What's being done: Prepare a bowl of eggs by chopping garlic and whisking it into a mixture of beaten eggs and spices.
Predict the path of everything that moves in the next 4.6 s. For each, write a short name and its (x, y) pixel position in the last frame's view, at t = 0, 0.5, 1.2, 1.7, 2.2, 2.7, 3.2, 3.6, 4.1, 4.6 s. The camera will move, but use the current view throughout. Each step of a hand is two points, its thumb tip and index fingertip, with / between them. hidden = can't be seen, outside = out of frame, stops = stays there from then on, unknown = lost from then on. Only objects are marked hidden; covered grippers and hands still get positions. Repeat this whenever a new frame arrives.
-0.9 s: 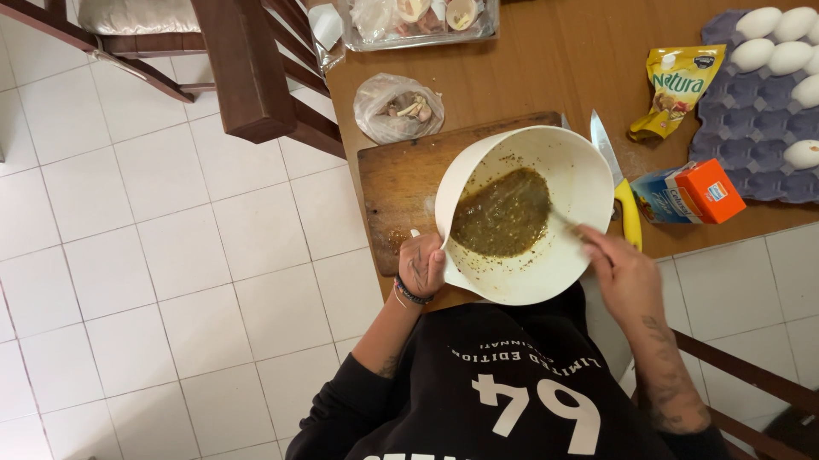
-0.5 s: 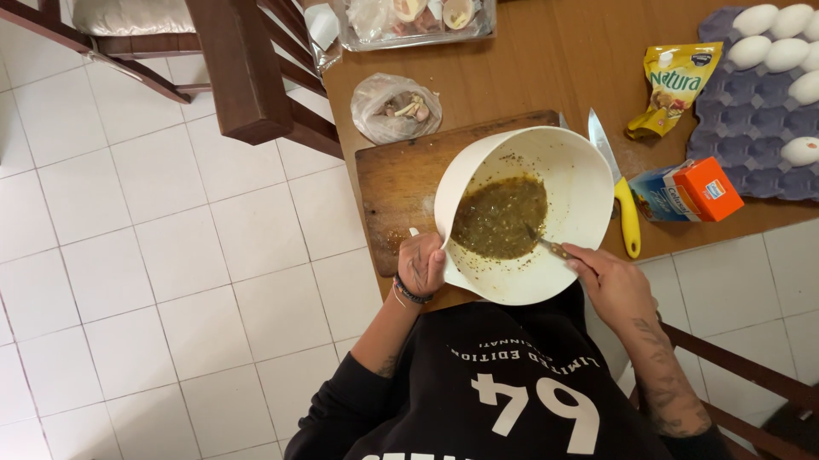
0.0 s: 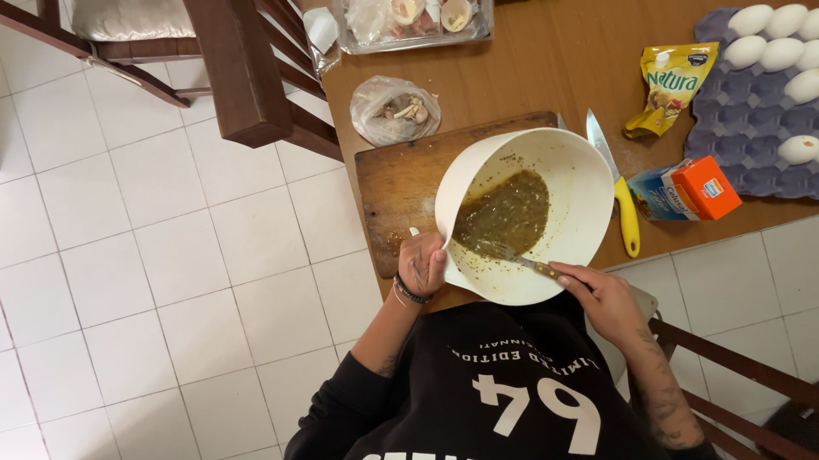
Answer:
white mixing bowl: (525, 216) (523, 213) (514, 201) (506, 194) (504, 193) (499, 189) (502, 191) (499, 191) (501, 193) (493, 194)
metal fork: (529, 263) (534, 250) (537, 229) (538, 194) (492, 207) (540, 225) (512, 188) (541, 197) (509, 197) (502, 183)
left hand: (438, 251)/(437, 262) (435, 248)/(437, 258) (423, 239)/(435, 223) (417, 230)/(429, 226) (419, 221)/(429, 225) (429, 226)/(422, 216) (429, 231)/(426, 219) (424, 230)/(424, 227) (426, 229)/(425, 225) (419, 230)/(419, 220)
right hand: (564, 280)/(553, 269) (561, 268)/(551, 250) (552, 245)/(553, 248) (553, 208)/(546, 203) (507, 219)/(497, 218) (570, 218)/(553, 235) (520, 201)/(512, 213) (569, 208)/(562, 218) (534, 214)/(516, 214) (523, 198)/(514, 207)

